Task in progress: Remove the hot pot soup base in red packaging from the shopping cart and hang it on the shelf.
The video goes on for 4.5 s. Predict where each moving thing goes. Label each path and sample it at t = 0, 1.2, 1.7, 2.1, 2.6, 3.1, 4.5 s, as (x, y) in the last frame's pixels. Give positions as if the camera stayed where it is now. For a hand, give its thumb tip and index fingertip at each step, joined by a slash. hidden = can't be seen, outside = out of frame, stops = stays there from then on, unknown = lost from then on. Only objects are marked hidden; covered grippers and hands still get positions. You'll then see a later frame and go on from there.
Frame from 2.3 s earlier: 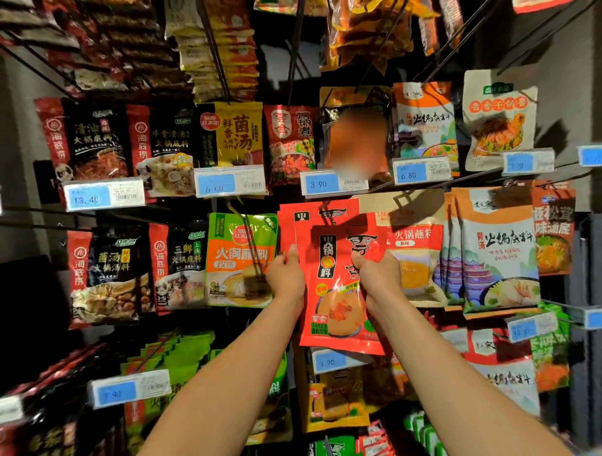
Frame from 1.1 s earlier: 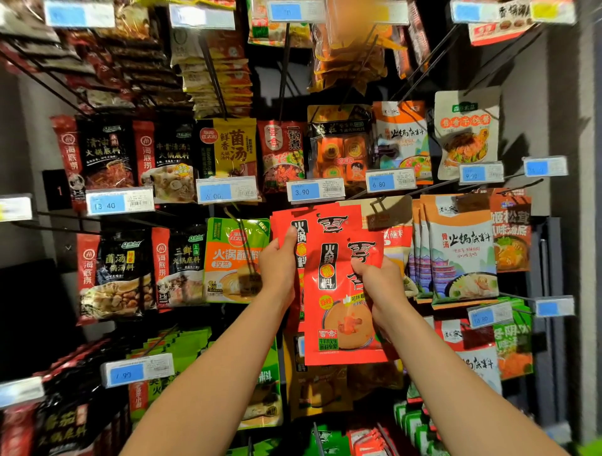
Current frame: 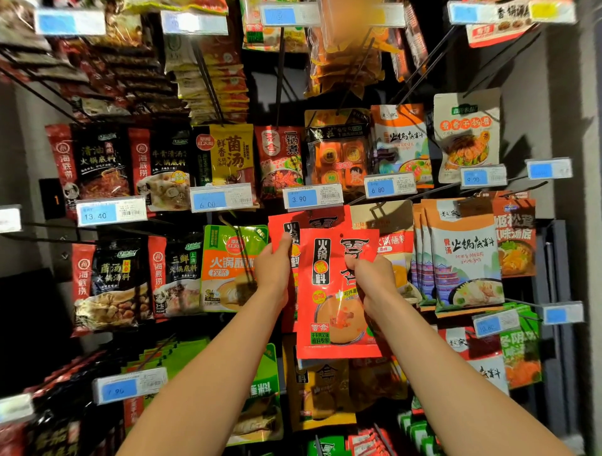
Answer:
red hot pot seasoning packet: (310, 256) (298, 272) hidden hidden hidden hidden hidden
red hot pot seasoning packet: (339, 293) (328, 287) (318, 282) (317, 275) (318, 272) (313, 266) (307, 236)
left hand: (290, 233)/(296, 245) (287, 250)/(297, 252) (282, 234)/(293, 244) (285, 227)/(295, 241) (285, 222)/(289, 240) (309, 273)/(293, 271) (401, 310)/(407, 302)
right hand: (346, 260)/(350, 258) (332, 256)/(338, 254) (344, 250)/(339, 271) (347, 250)/(336, 258) (344, 244)/(335, 251) (336, 263)/(333, 267) (419, 300)/(416, 306)

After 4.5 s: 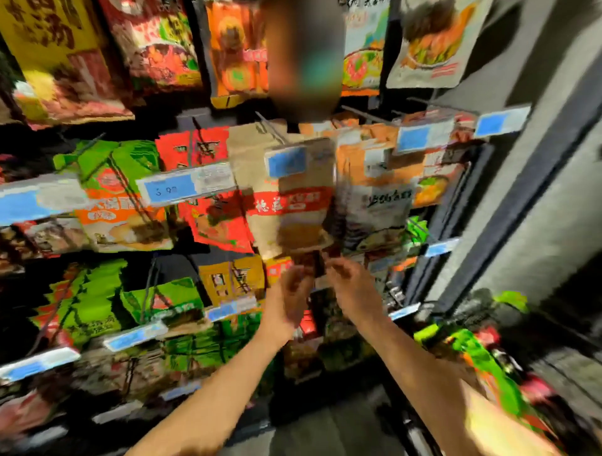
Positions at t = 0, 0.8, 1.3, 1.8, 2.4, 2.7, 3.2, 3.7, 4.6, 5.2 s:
left hand: (306, 279)/(313, 271) outside outside outside outside outside outside outside outside outside
right hand: (326, 267)/(323, 266) outside outside outside outside outside outside outside outside outside

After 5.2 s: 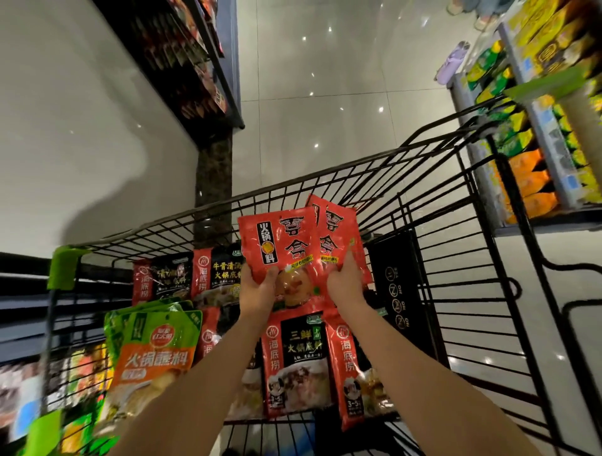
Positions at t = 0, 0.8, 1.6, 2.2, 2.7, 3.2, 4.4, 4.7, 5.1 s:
red hot pot seasoning packet: (280, 259) (118, 335) outside hidden hidden hidden hidden hidden hidden
red hot pot seasoning packet: (336, 246) (198, 325) outside outside hidden hidden hidden hidden hidden
left hand: (275, 266)/(263, 259) (123, 344)/(123, 328) outside outside unknown
right hand: (329, 268)/(339, 246) (193, 317)/(218, 296) outside outside unknown

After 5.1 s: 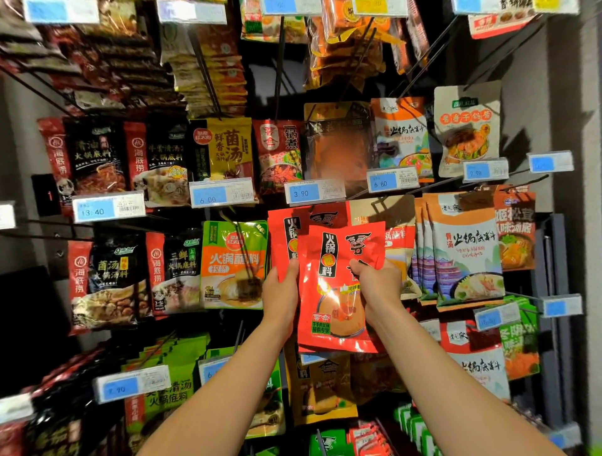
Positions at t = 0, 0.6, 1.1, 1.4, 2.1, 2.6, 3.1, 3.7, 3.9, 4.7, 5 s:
red hot pot seasoning packet: (293, 249) (292, 250) (293, 264) (297, 262) (290, 249) (294, 249) (290, 251) (286, 256) (283, 255) hidden hidden
red hot pot seasoning packet: (340, 286) (338, 281) (341, 285) (344, 292) (337, 282) (336, 281) (330, 287) (327, 280) (326, 274) (322, 266) (321, 266)
left hand: (295, 258)/(301, 260) (289, 254)/(294, 260) (299, 255)/(309, 263) (293, 252)/(303, 254) (287, 241)/(298, 249) (293, 253)/(303, 261) (287, 257)/(295, 273) (299, 260)/(303, 264) (291, 252)/(302, 263) (289, 244)/(301, 258) (288, 245)/(298, 259)
right hand: (348, 263)/(351, 259) (345, 260)/(346, 252) (345, 263)/(348, 255) (347, 270)/(350, 262) (347, 260)/(349, 254) (344, 259)/(348, 252) (343, 261)/(346, 255) (340, 251)/(342, 247) (345, 246)/(349, 248) (345, 244)/(345, 246) (342, 243)/(342, 245)

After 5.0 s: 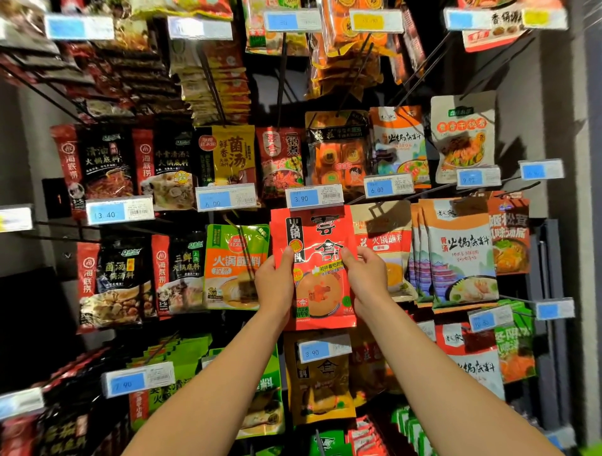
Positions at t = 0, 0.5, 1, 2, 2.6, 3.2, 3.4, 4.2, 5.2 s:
left hand: (288, 248)/(298, 261) (313, 280)/(295, 274) (306, 276)/(290, 269) (479, 425)/(481, 421) outside unknown
right hand: (340, 246)/(341, 249) (338, 276)/(341, 268) (329, 280)/(338, 268) (496, 419)/(488, 409) outside unknown

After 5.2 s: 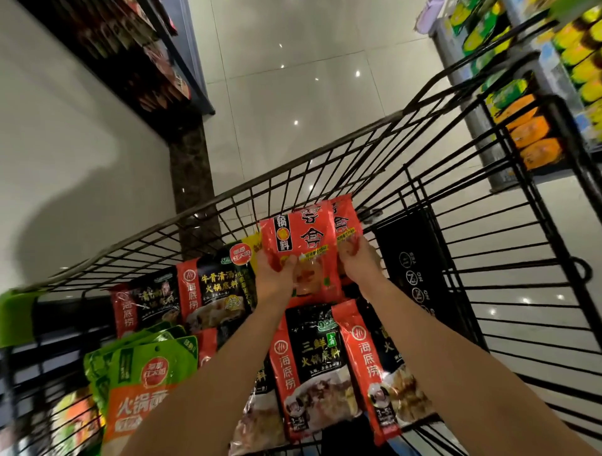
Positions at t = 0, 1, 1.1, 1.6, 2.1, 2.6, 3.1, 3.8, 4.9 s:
red hot pot seasoning packet: (301, 254) (289, 258) (286, 261) (256, 267) (292, 264) (296, 254) (285, 257) (171, 310) outside
red hot pot seasoning packet: (345, 235) (342, 243) (341, 240) (317, 258) (343, 242) (343, 235) (336, 233) (248, 303) outside
left hand: (293, 255)/(276, 252) (280, 268)/(264, 261) (277, 274)/(263, 263) (261, 279)/(253, 268) (285, 272)/(267, 261) (288, 257)/(267, 247) (281, 267)/(256, 259) (181, 321)/(180, 311) outside
right hand: (343, 246)/(345, 241) (353, 260)/(347, 253) (357, 258)/(350, 249) (358, 275)/(341, 258) (343, 252)/(335, 250) (341, 254)/(358, 245) (342, 265)/(341, 253) (261, 336)/(266, 319) outside

